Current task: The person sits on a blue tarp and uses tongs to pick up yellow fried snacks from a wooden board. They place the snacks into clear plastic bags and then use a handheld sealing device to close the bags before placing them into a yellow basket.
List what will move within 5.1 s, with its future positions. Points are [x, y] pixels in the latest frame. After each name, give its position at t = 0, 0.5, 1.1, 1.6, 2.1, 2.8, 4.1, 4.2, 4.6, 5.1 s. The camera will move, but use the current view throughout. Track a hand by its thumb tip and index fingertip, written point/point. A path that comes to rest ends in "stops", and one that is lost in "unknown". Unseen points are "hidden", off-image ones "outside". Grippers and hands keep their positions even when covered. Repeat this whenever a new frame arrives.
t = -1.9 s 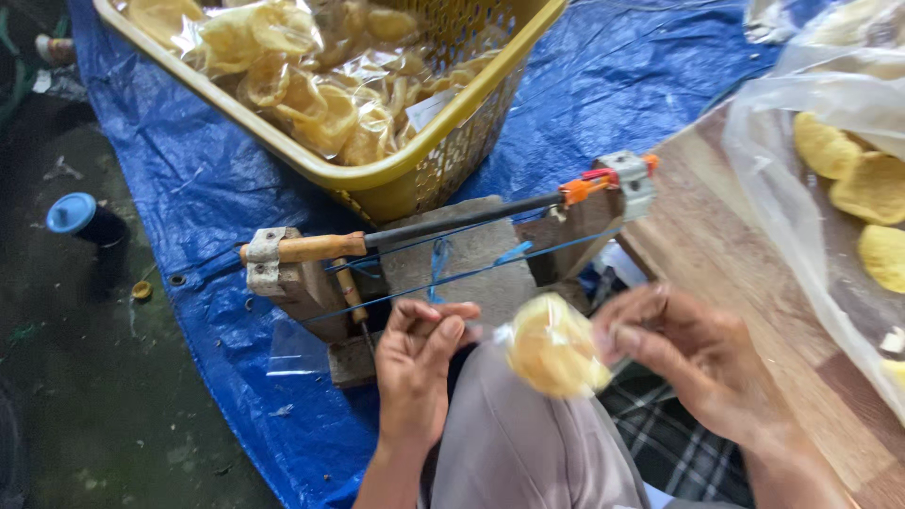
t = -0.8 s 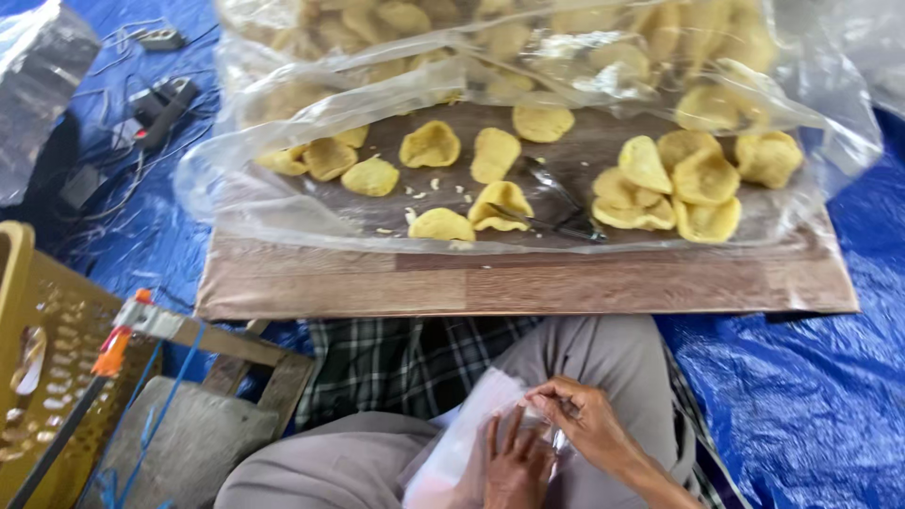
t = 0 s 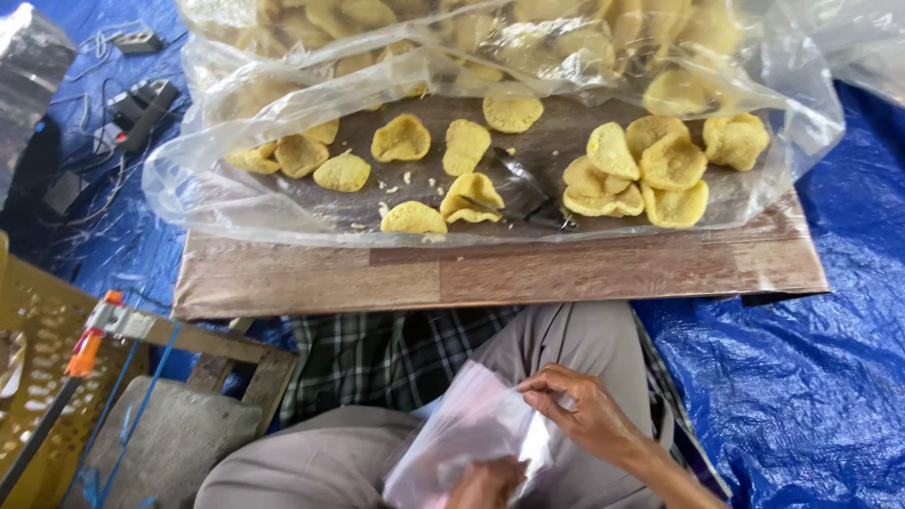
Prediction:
metal tongs with black grip: [526, 195] [526, 195] [613, 181] [626, 166] [625, 222] [647, 275] [581, 201] [574, 231] [530, 292] [530, 186]
small clear plastic bag: [502, 424] [463, 354] [416, 366] [458, 305] [507, 302] [557, 367] [479, 305] [485, 312] [478, 364] [436, 325]
yellow fried cracker: [604, 201] [604, 201] [604, 201] [550, 142] [509, 271] [553, 370] [472, 309] [476, 321] [460, 389] [427, 371]
yellow fried cracker: [612, 150] [612, 150] [612, 150] [612, 150] [612, 150] [612, 150] [506, 231] [509, 270] [486, 337] [424, 320]
stack of empty clear plastic bags: [464, 438] [487, 436] stops
left hand: [526, 470]/[519, 462] [444, 385]/[447, 375] [402, 385]/[404, 376] [425, 327]/[445, 322] [459, 308]/[484, 315] [518, 354]/[540, 322] [482, 331]/[454, 265] [483, 338]/[462, 272] [476, 335]/[483, 289] [393, 313]/[395, 275]
right hand: [528, 400]/[521, 391] [525, 314]/[534, 316] [621, 223]/[633, 170] [636, 179]/[629, 154] [632, 242]/[602, 222] [633, 299]/[593, 283] [608, 216]/[594, 198] [602, 239]/[584, 221] [557, 292]/[539, 280] [529, 214]/[546, 159]

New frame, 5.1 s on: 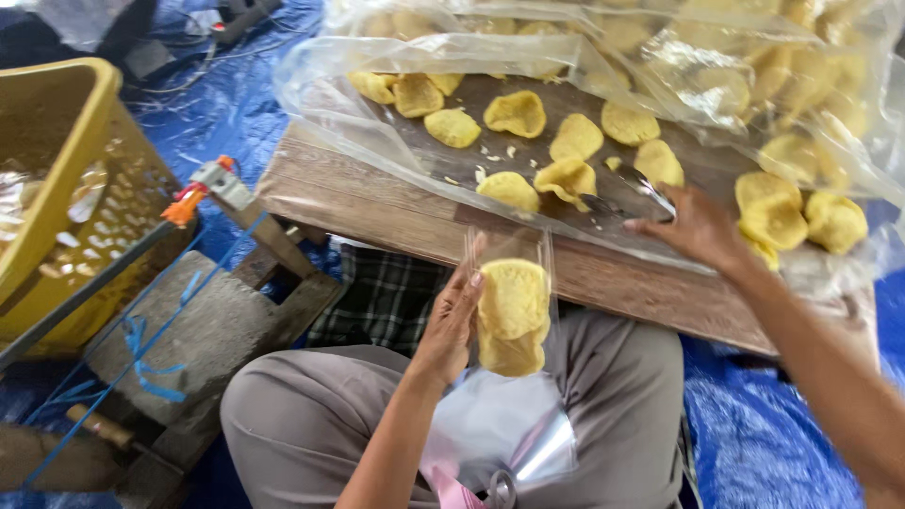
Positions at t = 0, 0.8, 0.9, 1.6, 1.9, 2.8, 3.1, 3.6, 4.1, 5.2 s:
small clear plastic bag: [512, 304] [453, 318] [426, 299] [290, 292] [212, 310] [170, 326] [170, 324] [295, 368] hidden hidden
yellow fried cracker: [512, 344] [463, 341] [436, 314] [298, 303] [222, 322] [190, 342] [190, 339] [321, 370] hidden hidden
yellow fried cracker: [513, 294] [447, 307] [422, 286] [289, 282] [210, 303] [164, 317] [165, 315] [278, 369] hidden hidden
stack of empty clear plastic bags: [498, 431] [498, 431] [498, 431] hidden hidden hidden hidden hidden [505, 396] [504, 413]
left hand: [479, 279]/[482, 244] [318, 281]/[335, 268] [337, 277]/[346, 263] [218, 278]/[224, 260] [151, 319]/[140, 305] [90, 338]/[73, 356] [90, 337]/[74, 356] [216, 368]/[226, 364] [524, 422]/[515, 404] [531, 385]/[521, 378]
right hand: [619, 228]/[650, 181] [462, 242]/[460, 255] [450, 239]/[447, 254] [329, 236]/[317, 225] [250, 264]/[242, 249] [194, 256]/[194, 255] [191, 254]/[190, 253] [241, 320]/[253, 326] [277, 413]/[264, 402] [559, 392]/[562, 369]

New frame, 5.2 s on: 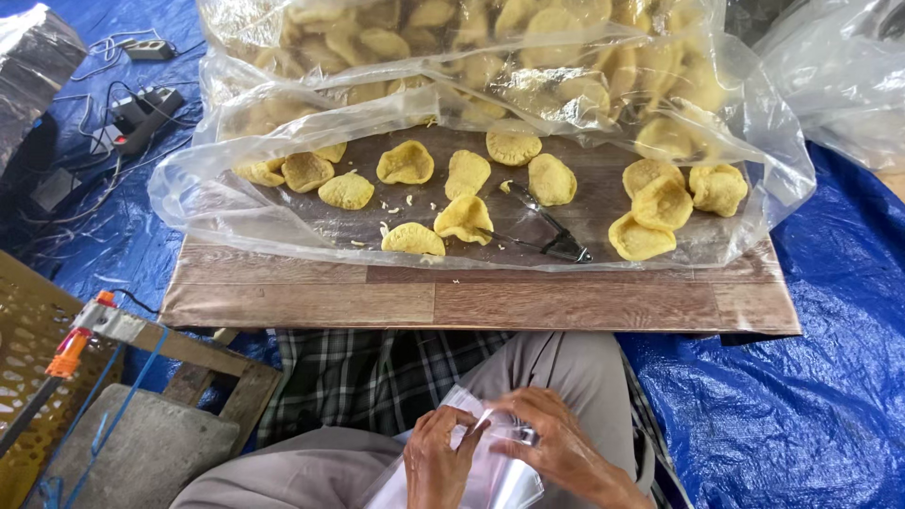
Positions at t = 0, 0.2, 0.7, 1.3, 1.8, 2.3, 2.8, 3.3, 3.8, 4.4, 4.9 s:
metal tongs with black grip: [544, 226] [544, 226] [540, 198] [549, 167] [506, 272] [688, 237] [677, 221] [569, 250] [561, 312] [553, 218] [532, 233]
small clear plastic bag: [478, 431] [456, 422] [410, 373] [388, 350] [427, 346] [452, 357] [468, 347] [466, 330] [489, 373] [441, 342] [408, 337]
yellow fried cracker: [513, 144] [513, 144] [513, 144] [492, 153] [453, 307] [451, 362] [468, 351] [462, 339] [481, 399] [450, 372] [421, 362]
yellow fried cracker: [662, 204] [662, 204] [662, 204] [662, 204] [662, 204] [662, 204] [632, 196] [487, 265] [500, 343] [440, 319] [406, 315]
left hand: [479, 430]/[468, 425] [468, 428]/[465, 416] [399, 411]/[403, 393] [369, 379]/[384, 371] [408, 362]/[403, 337] [442, 385]/[451, 369] [460, 377]/[462, 354] [448, 357]/[460, 330] [465, 369]/[485, 343] [401, 333]/[427, 321] [362, 320]/[376, 296]
right hand: [493, 438]/[492, 412] [513, 391]/[513, 391] [527, 233]/[550, 195] [544, 171]/[547, 147] [520, 286]/[505, 264] [657, 247]/[667, 214] [692, 238]/[695, 238] [581, 277]/[569, 245] [584, 328]/[571, 292] [541, 262]/[561, 203] [419, 286]/[415, 282]

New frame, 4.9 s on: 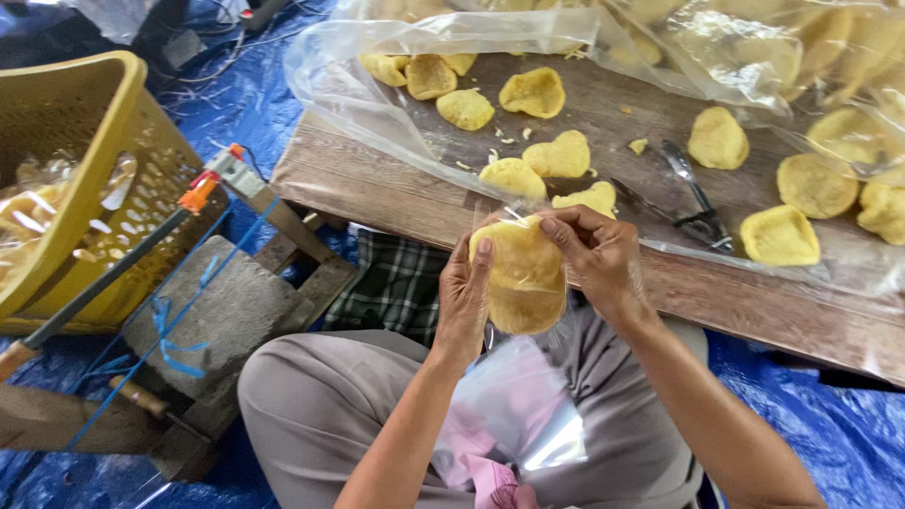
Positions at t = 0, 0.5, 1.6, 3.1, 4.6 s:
small clear plastic bag: [520, 271] [443, 280] [221, 282] [248, 305] hidden
yellow fried cracker: [526, 300] [450, 309] [227, 292] [269, 330] hidden
yellow fried cracker: [516, 252] [442, 263] [215, 272] [239, 288] hidden
stack of empty clear plastic bags: [509, 413] [509, 413] [509, 413] [509, 413] [513, 390]
left hand: [484, 241]/[500, 222] [374, 236]/[385, 231] [153, 291]/[141, 298] [249, 344]/[244, 336] [528, 393]/[516, 391]
right hand: [548, 224]/[541, 220] [477, 209]/[473, 223] [244, 234]/[255, 235] [216, 211]/[228, 216] [563, 414]/[561, 389]

